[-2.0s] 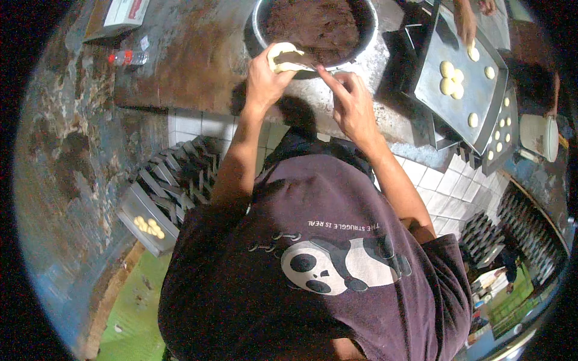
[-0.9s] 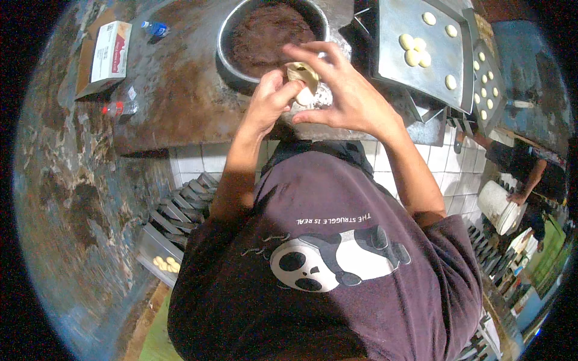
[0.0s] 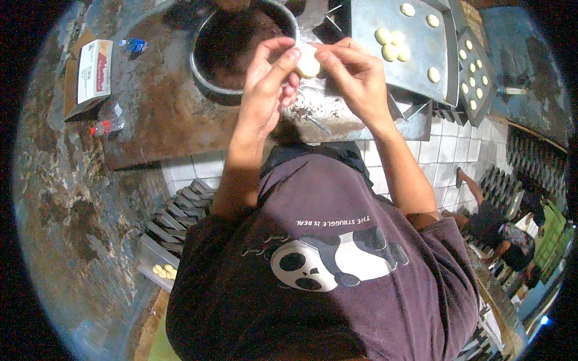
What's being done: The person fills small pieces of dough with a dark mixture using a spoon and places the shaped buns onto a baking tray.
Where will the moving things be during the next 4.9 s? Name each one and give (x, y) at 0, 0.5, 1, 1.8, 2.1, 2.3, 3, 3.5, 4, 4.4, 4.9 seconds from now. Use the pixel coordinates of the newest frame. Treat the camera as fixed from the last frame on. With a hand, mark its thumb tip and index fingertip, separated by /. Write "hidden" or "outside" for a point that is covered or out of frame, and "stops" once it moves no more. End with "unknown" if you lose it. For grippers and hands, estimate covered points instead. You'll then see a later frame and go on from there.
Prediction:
pale dough piece: (307, 60) (419, 47) (433, 43) (456, 44) (431, 47) (425, 49) (428, 48) stops
pale dough piece: (390, 52) (390, 52) (390, 52) (390, 52) (390, 52) (390, 52) (390, 52) (413, 61) (378, 41) (281, 57) (247, 99)
left hand: (298, 54)/(295, 46) (435, 59)/(429, 38) (435, 57)/(433, 33) (448, 50)/(455, 24) (426, 58)/(420, 17) (403, 63)/(392, 24) (388, 78)/(384, 61) (392, 44)/(392, 38) (353, 16)/(364, 35) (258, 38)/(272, 37) (258, 106)/(247, 89)
right hand: (317, 60)/(313, 49) (407, 52)/(398, 40) (444, 76)/(440, 62) (450, 47)/(450, 37) (429, 48)/(431, 40) (414, 50)/(423, 36) (417, 44)/(415, 32) (415, 57)/(406, 58) (363, 39)/(367, 36) (285, 17)/(279, 33) (322, 120)/(327, 113)

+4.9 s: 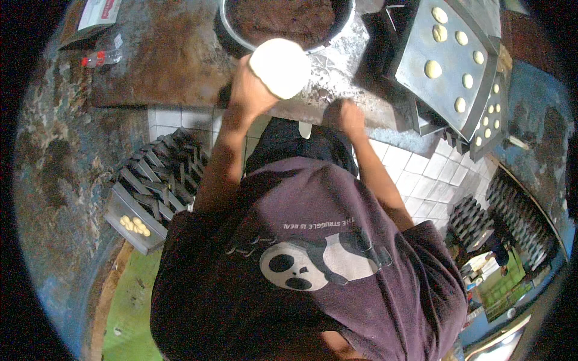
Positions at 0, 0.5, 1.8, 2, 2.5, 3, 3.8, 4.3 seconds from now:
metal spoon: (332, 102) (304, 38) (332, 98) (331, 99) (329, 102) stops
pale dough piece: (280, 68) (217, 80) (254, 60) (279, 72) (299, 80) (312, 63) (376, 33) (457, 76)
left hand: (288, 78)/(281, 56) (223, 86)/(216, 83) (274, 66)/(266, 57) (290, 88)/(286, 73) (307, 89)/(309, 67) (303, 56)/(310, 48) (405, 41)/(390, 16) (466, 88)/(468, 47)
right hand: (337, 106)/(343, 100) (316, 44)/(312, 39) (334, 105)/(334, 92) (292, 101)/(297, 56) (309, 78)/(307, 52) (321, 63)/(320, 42) (371, 51)/(370, 35) (432, 80)/(428, 68)

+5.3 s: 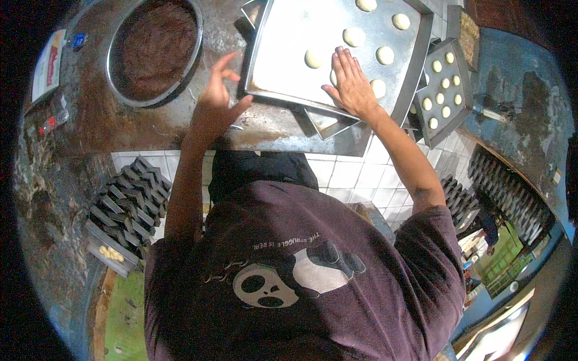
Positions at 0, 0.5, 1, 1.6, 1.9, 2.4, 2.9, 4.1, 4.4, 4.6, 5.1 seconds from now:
metal spoon: (235, 126) (235, 126) (235, 126) (229, 127) (226, 128) (196, 45) (211, 44) (230, 124) stops
pale dough piece: (337, 78) (350, 76) stops
pale dough piece: (314, 59) (322, 58) (161, 85) (158, 126) (130, 127) (107, 131) (113, 126) (149, 120) (156, 105) (157, 106) (183, 80)
left hand: (247, 95)/(233, 54) (251, 92)/(241, 58) (140, 63)/(175, 72) (161, 137)/(155, 115) (142, 128)/(134, 117) (121, 123)/(120, 117) (126, 125)/(123, 119) (152, 146)/(154, 118) (140, 119)/(152, 106) (135, 111)/(154, 103) (159, 94)/(172, 72)
right hand: (325, 84)/(337, 54) (330, 63)/(325, 53) (170, 76)/(177, 77) (162, 94)/(181, 95) (234, 128)/(235, 118) (203, 48)/(191, 41) (204, 50)/(205, 49) (136, 142)/(137, 116) (125, 148)/(120, 103) (135, 145)/(126, 105) (133, 121)/(138, 51)

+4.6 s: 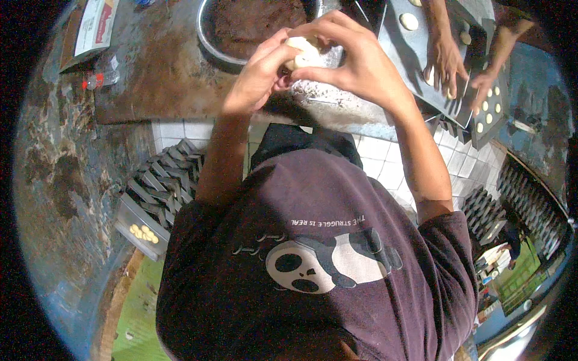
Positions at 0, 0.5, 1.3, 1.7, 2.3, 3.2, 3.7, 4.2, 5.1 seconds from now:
pale dough piece: (303, 55) (317, 43) (371, 38) (392, 54) (382, 56) (485, 121) stops
pale dough piece: hidden hidden hidden hidden hidden hidden (418, 75) (388, 72) (286, 79)
left hand: (295, 47)/(309, 49) (347, 39)/(352, 26) (464, 61)/(457, 43) (481, 85)/(482, 64) (408, 66)/(409, 32) (324, 66)/(303, 40) (337, 65)/(325, 44) (362, 56)/(364, 56) (297, 84)/(293, 65)
right hand: (301, 75)/(300, 34) (343, 44)/outside (428, 55)/(426, 36) (449, 66)/(444, 51) (412, 64)/(412, 47) (433, 35)/(411, 26) (418, 90)/(419, 80) (398, 73)/(394, 72) (305, 56)/(315, 63)

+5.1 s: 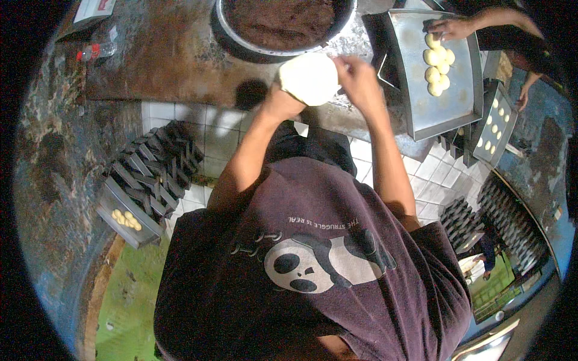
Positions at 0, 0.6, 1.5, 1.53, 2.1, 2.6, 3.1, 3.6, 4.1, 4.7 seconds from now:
metal spoon: (332, 104) (318, 30) (266, 48) (266, 47) (324, 102) stops
pale dough piece: (309, 79) (223, 73) (243, 57) (246, 55) (265, 62) (279, 70) (313, 63) (392, 89) (441, 102) (481, 120)
left hand: (322, 88)/(321, 67) (246, 75)/(236, 65) (267, 62)/(253, 45) (267, 60)/(254, 43) (279, 73)/(275, 60) (293, 98)/(300, 63) (315, 67)/(321, 56) (391, 89)/(387, 67) (434, 93)/(421, 72) (486, 130)/(492, 98)
right hand: (332, 59)/(338, 66) (337, 34)/(325, 24) (290, 50)/(273, 42) (291, 54)/(270, 42) (307, 94)/(317, 63) (295, 69)/(299, 57) (331, 75)/(338, 30) (405, 94)/(399, 74) (443, 97)/(435, 86) (460, 120)/(461, 107)

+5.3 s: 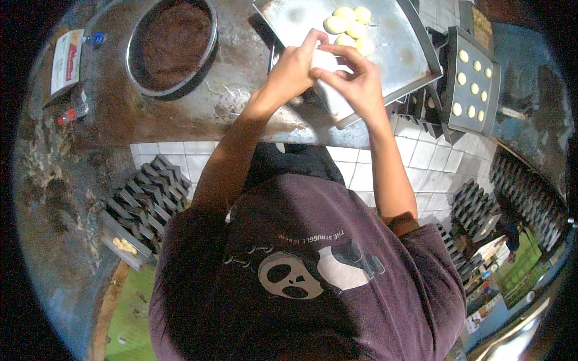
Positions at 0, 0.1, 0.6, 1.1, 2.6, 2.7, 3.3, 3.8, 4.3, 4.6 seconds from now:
metal spoon: (245, 114) (245, 114) (245, 114) (245, 114) hidden hidden (201, 59) (212, 53) (142, 101) (212, 102)
pale dough piece: (323, 62) (326, 54) (314, 57) (313, 52) stops
pale dough piece: (345, 42) (345, 42) (345, 42) hidden (196, 109) (211, 105) (143, 117) (142, 122) (157, 100) (162, 100)
left hand: (329, 67)/(325, 40) (329, 65)/(329, 33) (239, 116)/(213, 90) (228, 120)/(204, 96) (197, 113)/(182, 85) (193, 124)/(183, 97) (145, 121)/(143, 113) (144, 122)/(142, 119) (152, 107)/(142, 99) (160, 104)/(154, 98)
right hand: (317, 73)/(321, 52) (329, 60)/(331, 45) (305, 63)/(312, 40) (315, 39)/(307, 34) (136, 98)/(149, 100) (190, 77)/(201, 89) (212, 58)/(204, 52) (217, 49)/(220, 45) (159, 104)/(142, 102) (219, 110)/(213, 101)

